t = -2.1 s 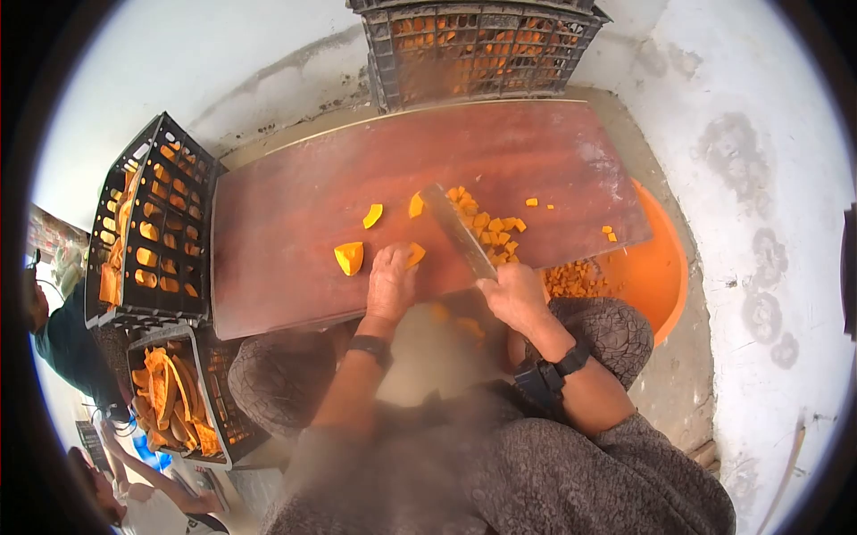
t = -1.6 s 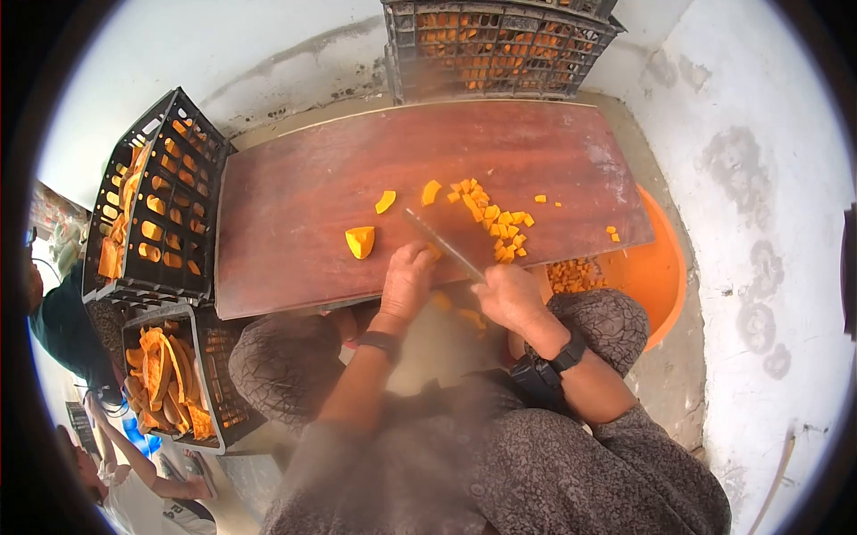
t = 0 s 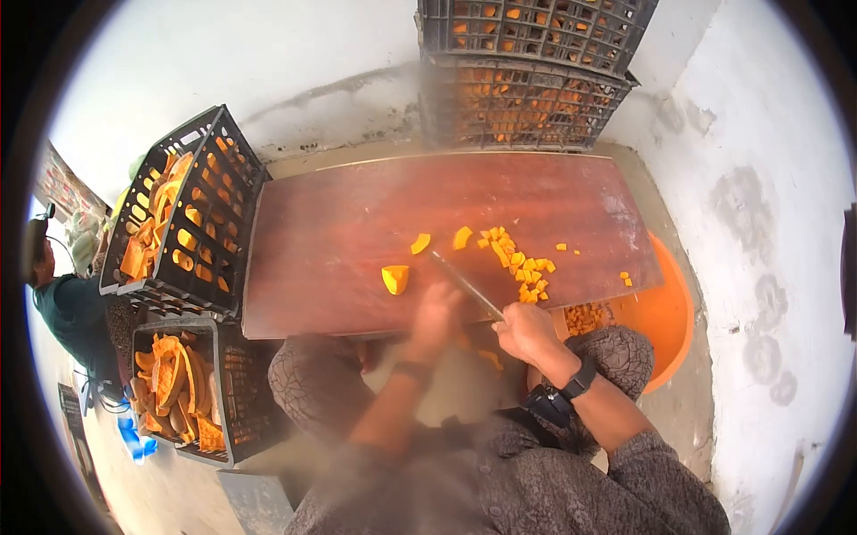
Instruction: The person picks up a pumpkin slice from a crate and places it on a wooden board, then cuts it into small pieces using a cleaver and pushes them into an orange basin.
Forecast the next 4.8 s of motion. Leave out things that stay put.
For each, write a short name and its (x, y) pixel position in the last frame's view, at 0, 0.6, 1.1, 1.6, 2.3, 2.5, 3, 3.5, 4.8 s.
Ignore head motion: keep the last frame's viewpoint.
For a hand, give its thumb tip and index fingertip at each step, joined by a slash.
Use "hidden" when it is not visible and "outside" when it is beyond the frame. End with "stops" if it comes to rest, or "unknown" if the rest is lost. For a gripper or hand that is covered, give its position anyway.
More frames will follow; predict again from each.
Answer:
steel cleaver: (466, 284) (475, 271) (488, 276) (480, 286) (493, 272) (486, 280) (474, 283) (470, 269) (519, 268)
left hand: (457, 307)/(463, 290) (472, 300)/(477, 291) (464, 301)/(469, 296) (465, 301)/(471, 295) (467, 301)/(469, 297) (466, 302)/(469, 298) (464, 304)/(470, 299) (472, 295)/(477, 293) (483, 260)/(497, 256)
right hand: (495, 327)/(508, 328) (510, 310)/(514, 311) (511, 319)/(523, 319) (513, 327)/(518, 325) (508, 322)/(513, 326) (510, 326)/(518, 327) (507, 331)/(508, 328) (506, 312)/(504, 310) (520, 306)/(517, 311)

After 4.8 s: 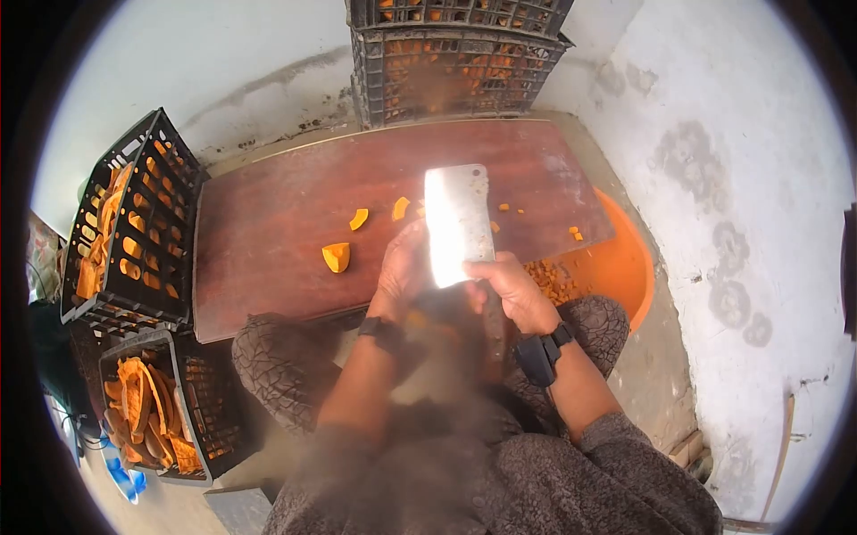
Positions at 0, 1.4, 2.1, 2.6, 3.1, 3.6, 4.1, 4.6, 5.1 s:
steel cleaver: (458, 225) (511, 254) (480, 233) (476, 240) (593, 268) (610, 271) (610, 242) (490, 208) (463, 205)
pile of diced pumpkin: hidden (467, 229) (461, 224) (468, 225) (588, 249) (556, 286) (556, 286) hidden hidden
left hand: (421, 223)/(436, 218) (458, 232)/(439, 194) (462, 214)/(454, 194) (469, 216)/(462, 202) (583, 256)/(577, 235) (552, 325)/(554, 308) (508, 302)/(513, 289) (379, 235)/(380, 215) (416, 241)/(410, 215)
right hand: (464, 263)/(462, 270) (494, 286)/(492, 285) (458, 268)/(457, 279) (450, 272)/(447, 281) (558, 291)/(556, 295) (599, 302)/(595, 309) (606, 268)/(601, 271) (498, 246)/(499, 257) (472, 242)/(478, 256)

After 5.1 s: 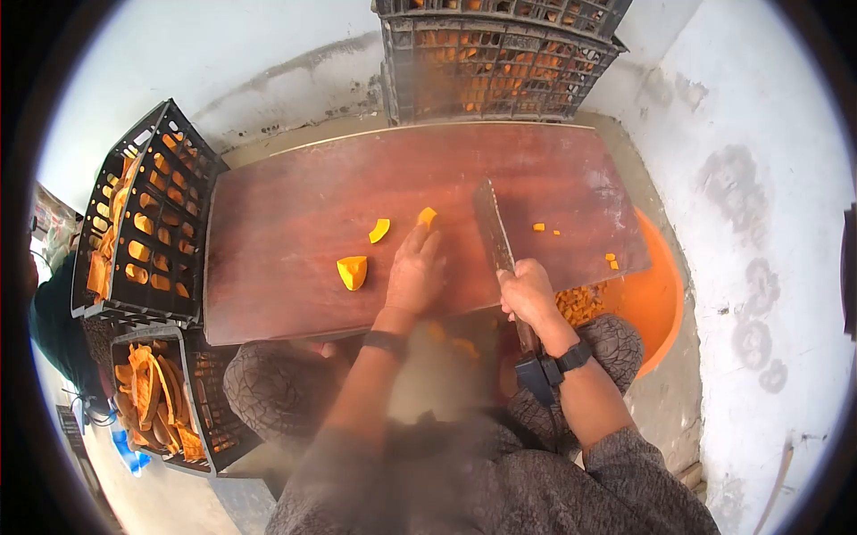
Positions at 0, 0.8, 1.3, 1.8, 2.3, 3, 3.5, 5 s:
steel cleaver: (494, 229) (494, 226) (502, 230) (503, 231) (514, 235) (509, 236) (509, 234) (501, 246)
reddish wooden board: (423, 225) (421, 224) (423, 230) (422, 223) (424, 232) (426, 246) (430, 235) (427, 231)
curved orange pumpkin strip: (426, 218) (426, 218) (426, 218) (426, 218) (426, 218) (426, 218) (426, 218) (441, 247)
left hand: (440, 262)/(435, 233) (368, 297)/(379, 311) (186, 278)/(188, 278) (212, 321)/(201, 316) (216, 340)/(215, 330) (421, 335)/(428, 332) (397, 309)/(404, 308) (443, 277)/(445, 256)
right hand: (500, 271)/(505, 288) (498, 270)/(504, 283) (505, 270)/(505, 278) (507, 272)/(507, 278) (514, 275)/(516, 281) (510, 280)/(513, 288) (510, 282)/(515, 292) (510, 294)/(516, 298)

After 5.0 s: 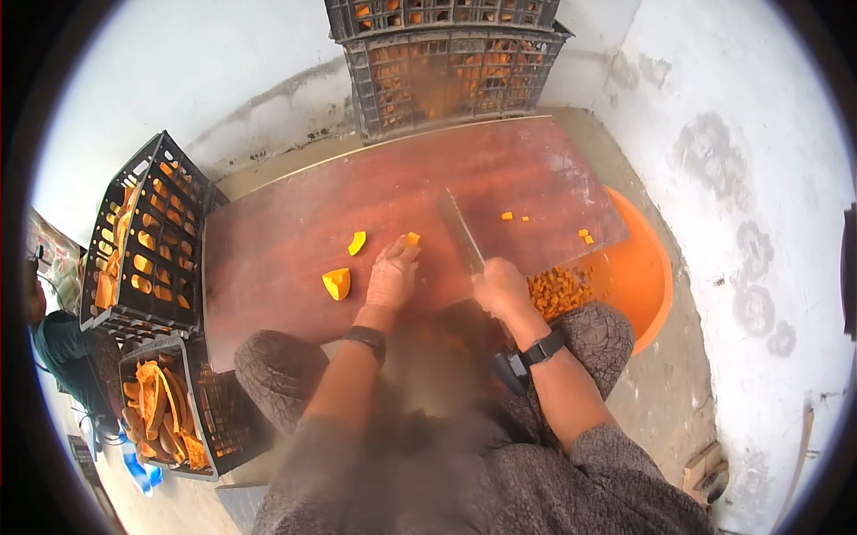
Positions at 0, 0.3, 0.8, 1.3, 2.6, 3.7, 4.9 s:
steel cleaver: (462, 230) (443, 238) (431, 248) (425, 247) stops
curved orange pumpkin strip: (412, 241) (422, 261) (428, 260) hidden hidden (425, 268) hidden
curved yellow pumpkin strip: (358, 242) (358, 242) (358, 242) (358, 242) (358, 242) (358, 242) (416, 267)
left hand: (415, 267)/(415, 248) (417, 282)/(418, 274) (419, 277)/(420, 269) (421, 275)/(423, 262) (418, 277)/(423, 267) (415, 276)/(420, 267) (409, 281)/(414, 270)
right hand: (476, 274)/(484, 279) (470, 284)/(473, 288) (456, 290)/(470, 294) (451, 287)/(464, 293) (451, 294)/(465, 297) (448, 285)/(463, 293) (446, 288)/(460, 291)

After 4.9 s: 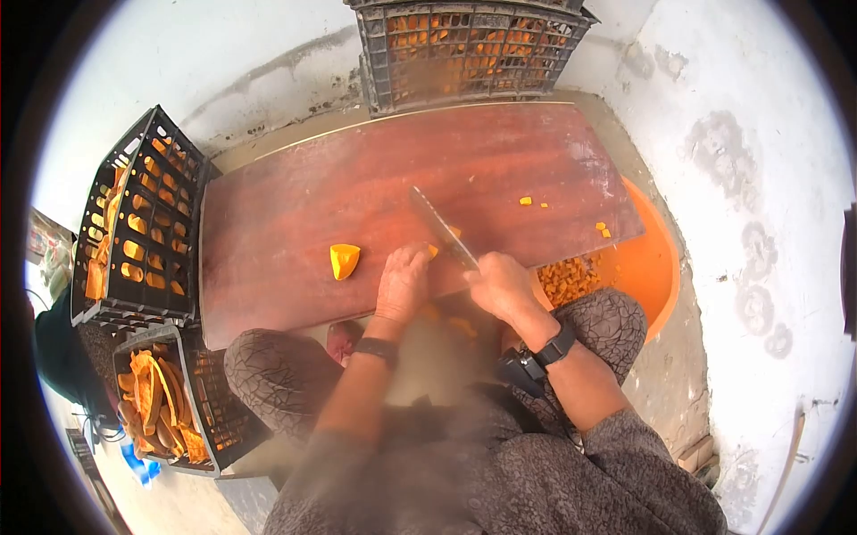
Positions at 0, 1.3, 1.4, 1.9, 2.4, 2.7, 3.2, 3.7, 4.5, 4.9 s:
steel cleaver: (443, 227) (438, 220) (440, 220) (430, 245) (411, 238) (444, 220) (418, 249) (438, 238) (413, 245) (410, 254)
thick pumpkin wedge: (344, 261) (344, 261) (344, 261) (344, 261) (344, 261) (344, 261) (342, 260) (354, 258) (401, 266) (401, 265)
left hand: (424, 265)/(430, 254) (424, 266)/(428, 257) (424, 265)/(427, 256) (423, 268)/(429, 261) (422, 267)/(424, 263) (423, 267)/(426, 263) (388, 258)/(387, 250) (357, 267)/(344, 248) (400, 279)/(395, 266) (400, 279)/(399, 266)
right hand: (466, 275)/(480, 278) (462, 271)/(469, 276) (462, 266)/(475, 271) (465, 288)/(479, 288) (457, 284)/(456, 282) (457, 266)/(467, 281) (448, 293)/(467, 307) (459, 279)/(475, 289) (444, 292)/(465, 297) (445, 298)/(465, 301)

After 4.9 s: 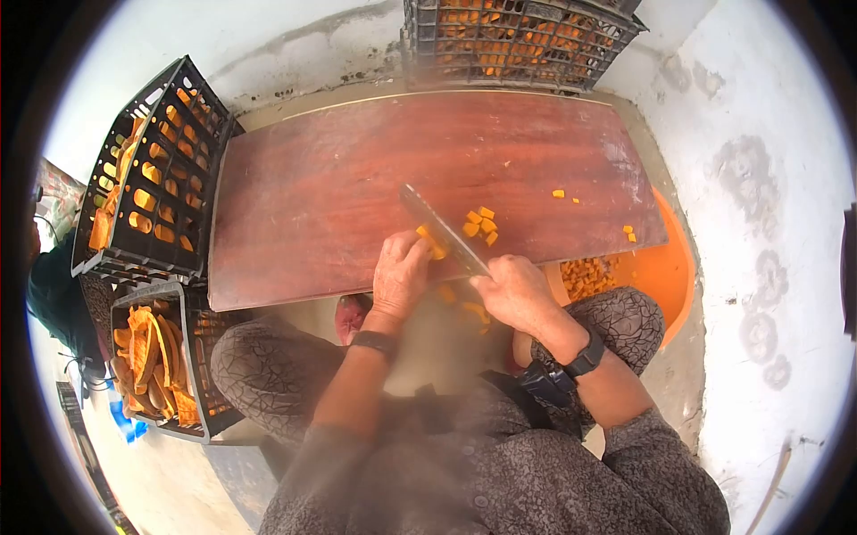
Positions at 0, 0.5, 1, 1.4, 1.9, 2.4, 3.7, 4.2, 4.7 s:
steel cleaver: (443, 230) (440, 225) (426, 219) (419, 203) (429, 220) (429, 232) (417, 227) (415, 226) (423, 226)
right hand: (475, 280)/(494, 285) (478, 274)/(497, 286) (467, 266)/(482, 273) (455, 251)/(466, 259) (470, 268)/(486, 266) (474, 277)/(491, 276) (469, 278)/(469, 276) (469, 275)/(468, 269) (482, 276)/(481, 274)

